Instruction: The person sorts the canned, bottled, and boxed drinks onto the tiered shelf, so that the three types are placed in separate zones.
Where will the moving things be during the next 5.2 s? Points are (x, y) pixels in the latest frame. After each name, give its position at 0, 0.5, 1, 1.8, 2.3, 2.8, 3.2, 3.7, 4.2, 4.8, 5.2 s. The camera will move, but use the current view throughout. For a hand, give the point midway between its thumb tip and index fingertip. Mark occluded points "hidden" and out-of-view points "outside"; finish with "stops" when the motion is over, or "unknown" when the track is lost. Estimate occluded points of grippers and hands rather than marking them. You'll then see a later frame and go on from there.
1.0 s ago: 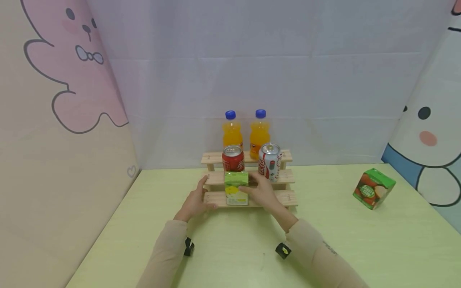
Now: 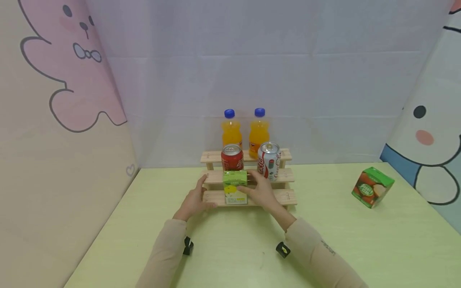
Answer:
right hand: (239, 180) (242, 180) (254, 183) (276, 190) (294, 190) (315, 191) (334, 191) (356, 190) (381, 190) (390, 184) (383, 182)

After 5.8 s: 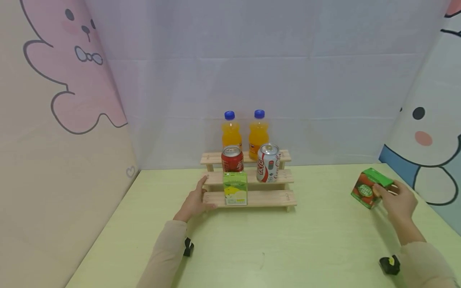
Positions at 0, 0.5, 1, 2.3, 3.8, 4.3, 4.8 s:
green and red juice carton: (372, 188) (371, 188) (367, 188) (348, 190) (322, 191) (313, 190) (303, 190)
right hand: (380, 181) (379, 182) (376, 181) (358, 183) (331, 184) (322, 184) (311, 183)

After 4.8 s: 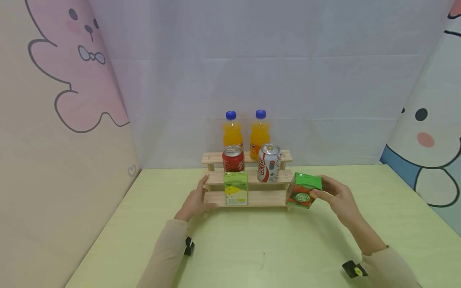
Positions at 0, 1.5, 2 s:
green and red juice carton: (304, 190) (278, 189) hidden
right hand: (312, 184) (283, 180) unknown

